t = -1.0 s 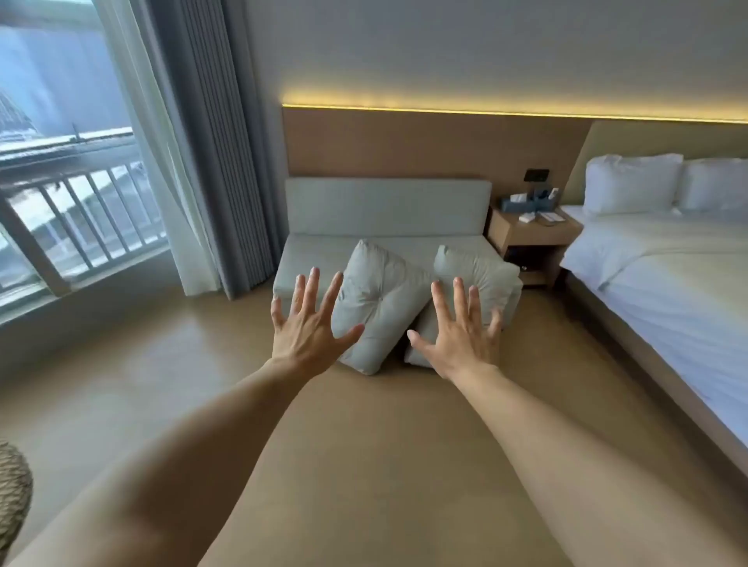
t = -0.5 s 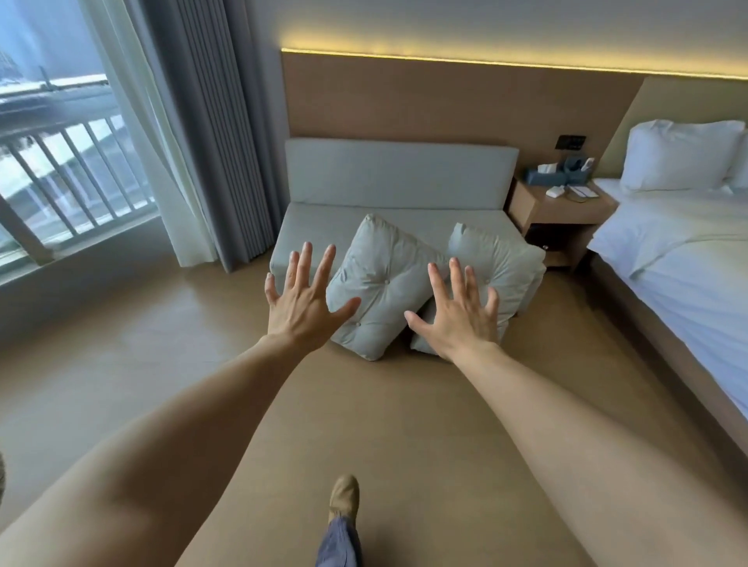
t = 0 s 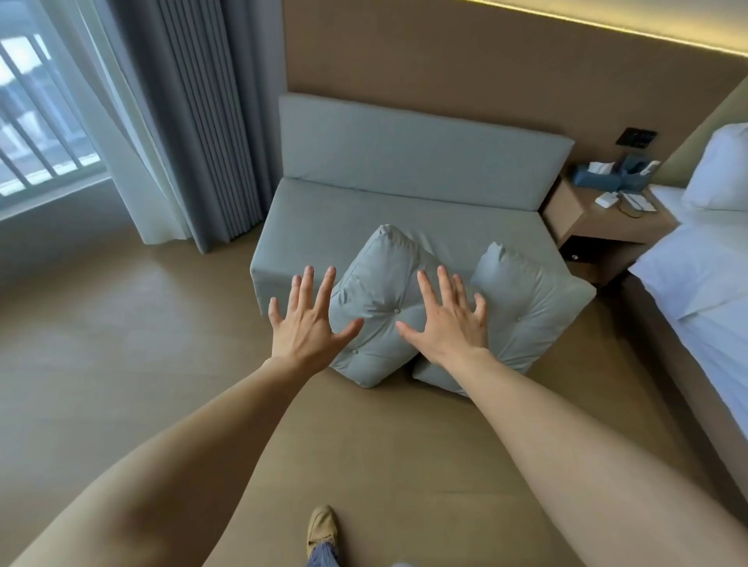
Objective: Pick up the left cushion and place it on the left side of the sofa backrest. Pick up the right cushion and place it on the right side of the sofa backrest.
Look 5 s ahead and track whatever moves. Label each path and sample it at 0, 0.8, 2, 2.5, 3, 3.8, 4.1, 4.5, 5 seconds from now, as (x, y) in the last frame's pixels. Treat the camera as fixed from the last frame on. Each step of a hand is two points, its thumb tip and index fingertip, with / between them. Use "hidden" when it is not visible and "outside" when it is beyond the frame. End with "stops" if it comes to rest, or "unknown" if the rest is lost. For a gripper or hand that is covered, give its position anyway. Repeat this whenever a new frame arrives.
gray tufted cushion: (386, 304) (386, 304) (393, 303) (358, 210) (344, 142) (341, 168) (333, 168) (344, 160) (344, 160)
left hand: (361, 316)/(329, 266) (370, 256)/(339, 237) (348, 302)/(339, 292) (343, 163)/(336, 151) (353, 96)/(350, 82) (350, 122)/(348, 110) (351, 126)/(350, 109) (424, 141)/(430, 113) (558, 256)/(558, 229)
right hand: (399, 318)/(425, 267) (372, 244)/(370, 217) (383, 256)/(372, 250) (416, 149)/(401, 136) (409, 103)/(403, 86) (394, 127)/(393, 110) (395, 126)/(398, 102) (449, 157)/(465, 135) (584, 277)/(619, 264)

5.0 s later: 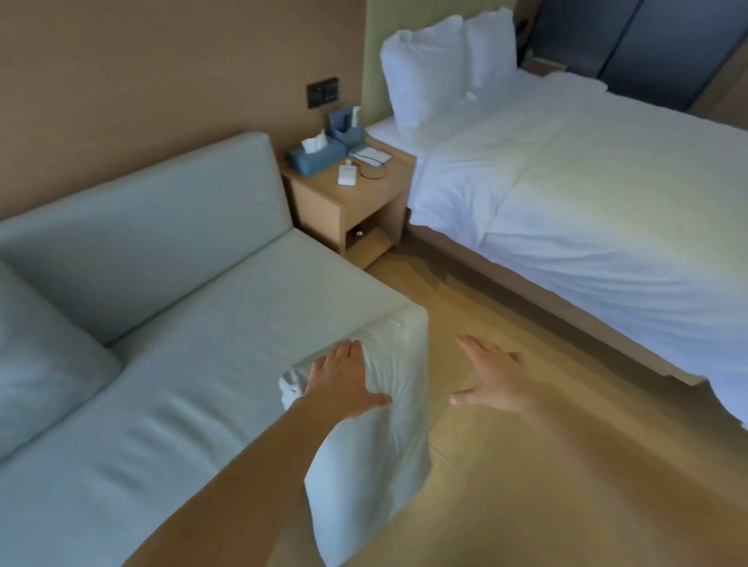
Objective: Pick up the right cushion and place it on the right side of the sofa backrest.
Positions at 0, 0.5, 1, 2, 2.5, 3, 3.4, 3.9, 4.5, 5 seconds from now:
gray tufted cushion: (368, 433) (368, 433) (352, 444) (359, 406) (291, 266) (196, 199) (197, 193) (213, 205) (216, 205) (196, 212)
left hand: (391, 395)/(354, 334) (401, 366)/(357, 313) (350, 443)/(330, 404) (351, 390)/(350, 261) (201, 186)/(193, 156) (82, 192)/(52, 167) (110, 207)/(86, 189) (152, 227)/(103, 192) (205, 200)/(190, 171) (189, 215)/(163, 175)
right hand: (446, 400)/(460, 330) (454, 453)/(466, 395) (433, 435)/(456, 395) (327, 378)/(329, 335) (403, 241)/(363, 160) (247, 163)/(241, 142) (225, 161)/(216, 144) (237, 181)/(211, 152) (278, 131)/(288, 156) (264, 139)/(274, 159)

